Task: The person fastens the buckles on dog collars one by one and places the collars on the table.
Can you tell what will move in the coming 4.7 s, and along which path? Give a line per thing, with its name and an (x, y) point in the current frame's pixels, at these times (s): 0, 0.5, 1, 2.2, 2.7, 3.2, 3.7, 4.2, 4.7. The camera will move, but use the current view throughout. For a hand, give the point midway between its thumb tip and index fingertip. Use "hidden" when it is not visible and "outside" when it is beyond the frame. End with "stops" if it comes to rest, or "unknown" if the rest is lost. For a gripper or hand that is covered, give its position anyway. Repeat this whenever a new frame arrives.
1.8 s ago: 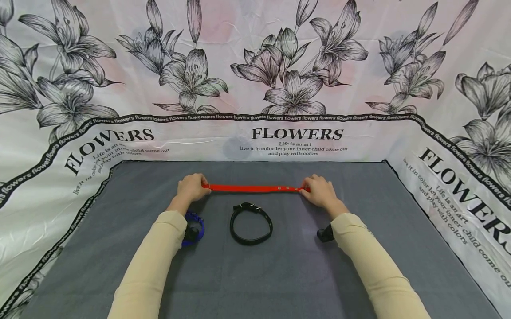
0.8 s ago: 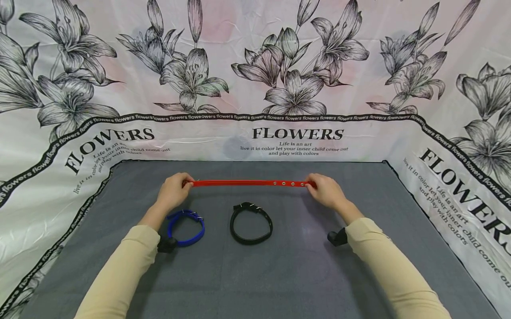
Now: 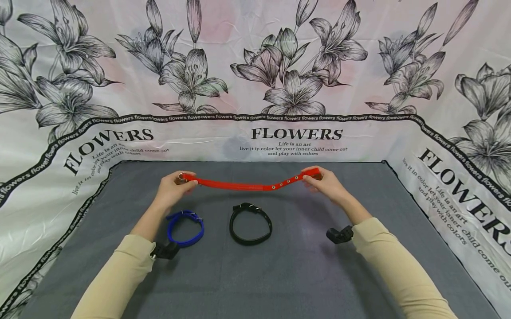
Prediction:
red dog collar: (250, 187) (251, 195) (252, 207) (252, 226) (254, 232) (255, 235) (253, 235) stops
left hand: (202, 178) (201, 167) (211, 166) (231, 172) (242, 179) (249, 185) stops
right hand: (305, 175) (301, 170) (291, 167) (274, 180) (268, 188) (263, 193) stops

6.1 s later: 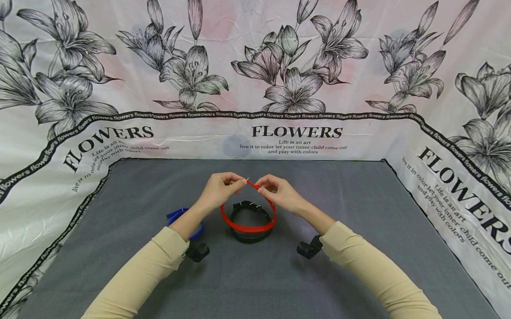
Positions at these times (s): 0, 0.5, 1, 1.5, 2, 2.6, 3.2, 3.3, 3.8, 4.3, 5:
right hand: (261, 188) (259, 187) (259, 186) (256, 182) (257, 183) (259, 179) (257, 182) (257, 183) (261, 178) (260, 176) (262, 186)

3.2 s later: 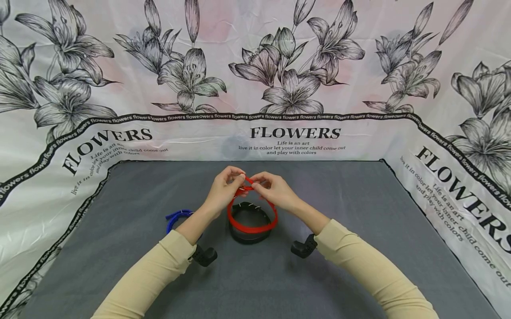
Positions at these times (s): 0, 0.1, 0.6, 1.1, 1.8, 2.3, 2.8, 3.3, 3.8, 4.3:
left hand: (249, 175) (250, 176) (253, 185) (252, 182) (254, 185) (254, 183) (253, 184) (253, 184) (249, 180) (248, 181)

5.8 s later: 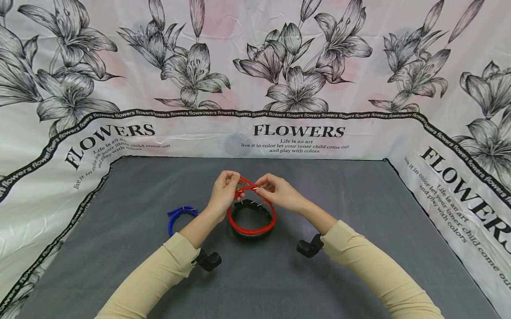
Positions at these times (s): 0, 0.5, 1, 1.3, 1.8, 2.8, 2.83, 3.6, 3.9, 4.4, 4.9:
left hand: (244, 175) (247, 176) (242, 173) (243, 173) (251, 178) (258, 190) stops

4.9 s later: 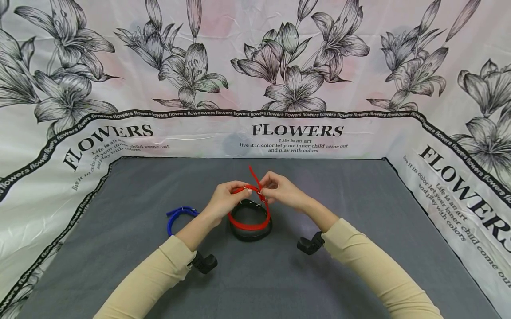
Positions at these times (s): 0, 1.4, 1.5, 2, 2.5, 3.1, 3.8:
red dog collar: (250, 228) (251, 235) (250, 236) (249, 239) (249, 239) (249, 239) (249, 235)
right hand: (264, 189) (264, 176) (264, 177) (264, 181) (265, 188) (265, 192) (264, 185)

